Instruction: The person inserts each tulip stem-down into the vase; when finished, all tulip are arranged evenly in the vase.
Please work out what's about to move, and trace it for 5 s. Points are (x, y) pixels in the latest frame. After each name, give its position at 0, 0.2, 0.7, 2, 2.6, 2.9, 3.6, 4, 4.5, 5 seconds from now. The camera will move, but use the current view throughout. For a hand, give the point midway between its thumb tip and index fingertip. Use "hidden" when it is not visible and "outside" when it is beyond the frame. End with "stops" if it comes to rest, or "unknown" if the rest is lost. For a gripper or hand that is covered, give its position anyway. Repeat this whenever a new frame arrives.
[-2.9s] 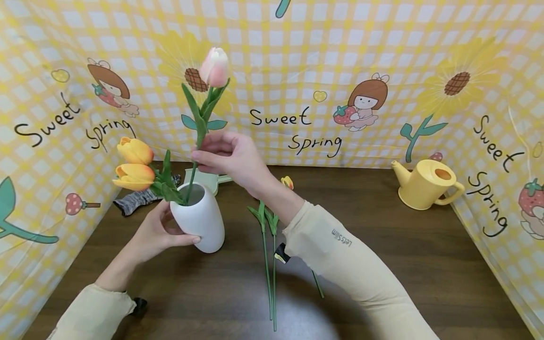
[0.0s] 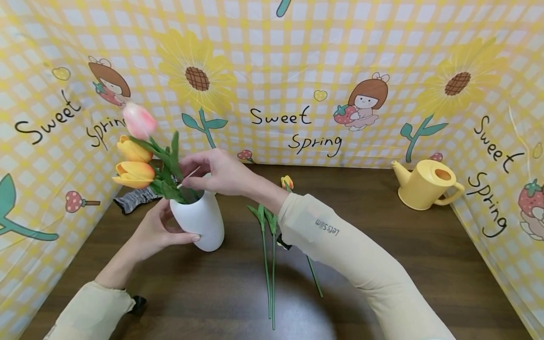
right hand: (173, 179) (174, 175) (193, 160) (296, 210) (286, 218) stops

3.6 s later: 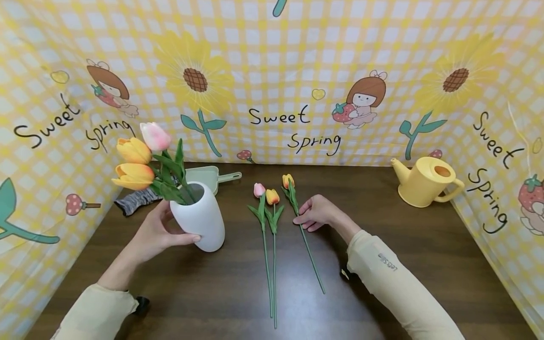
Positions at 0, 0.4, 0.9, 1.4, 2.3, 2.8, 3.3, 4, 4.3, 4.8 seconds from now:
yellow-orange tulip: (298, 217) (299, 217) (299, 217) (301, 217) (305, 212) (315, 209) (321, 206) (327, 194) (325, 184) (322, 180)
right hand: (287, 218) (287, 218) (288, 217) (290, 217) (295, 215) (304, 211) (310, 208) (316, 194) (314, 184) (313, 179)

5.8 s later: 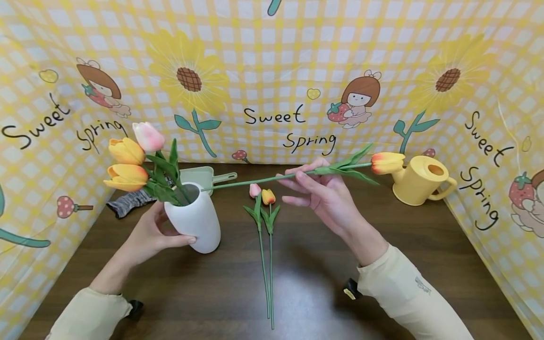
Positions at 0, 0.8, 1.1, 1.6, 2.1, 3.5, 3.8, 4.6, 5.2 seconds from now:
yellow-orange tulip: (306, 173) (288, 168) (283, 168) (275, 169) (265, 160) (196, 153) (194, 155) (180, 167) (181, 181)
right hand: (291, 174) (269, 170) (265, 171) (255, 172) (245, 165) (184, 159) (183, 161) (169, 166) (176, 158)

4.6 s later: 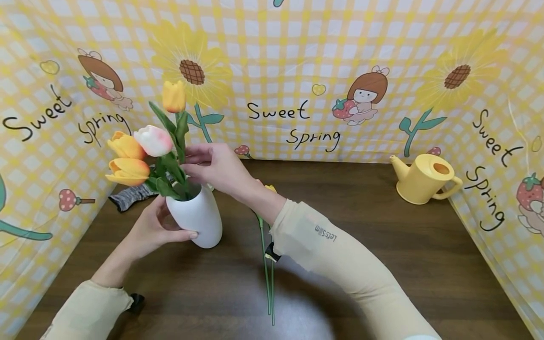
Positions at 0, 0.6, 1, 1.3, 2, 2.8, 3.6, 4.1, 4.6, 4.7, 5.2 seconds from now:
yellow-orange tulip: (182, 162) (184, 176) stops
yellow-orange tulip: (272, 231) (272, 231) (272, 231) (272, 231) (272, 231) (274, 232) (273, 232) (274, 231) (284, 229) (289, 225) (295, 199)
right hand: (172, 162) (178, 154) (210, 151) (240, 165) (264, 214) (263, 229) (263, 235) (262, 234) (270, 225) (274, 221) (283, 197)

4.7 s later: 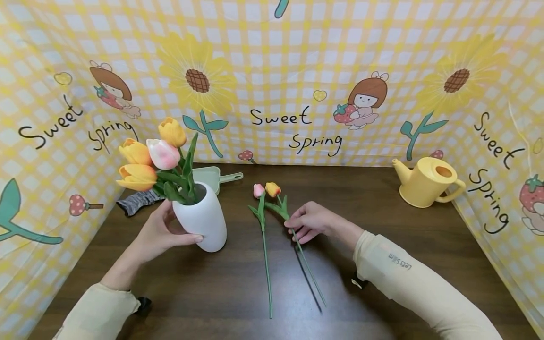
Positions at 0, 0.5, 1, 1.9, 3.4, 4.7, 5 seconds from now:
yellow-orange tulip: (292, 228) (298, 201) (302, 175) (291, 142) (229, 155) (204, 167) (206, 171)
right hand: (277, 225) (286, 200) (293, 174) (277, 144) (219, 156) (194, 166) (195, 167)

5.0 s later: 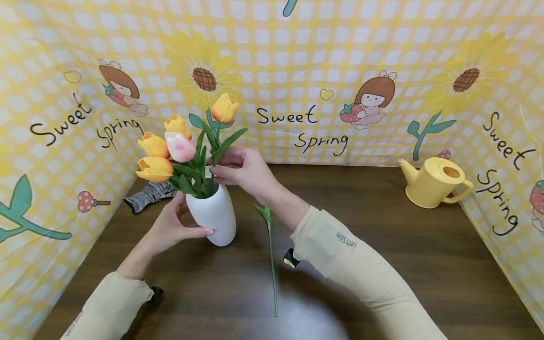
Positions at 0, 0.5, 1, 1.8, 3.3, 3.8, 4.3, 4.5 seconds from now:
pink tulip: (269, 230) (269, 230) (269, 230) (270, 229) (271, 229) (271, 226) (276, 198) (279, 187)
right hand: (202, 165) (206, 161) (228, 156) (260, 228) (260, 234) (259, 230) (264, 200) (269, 185)

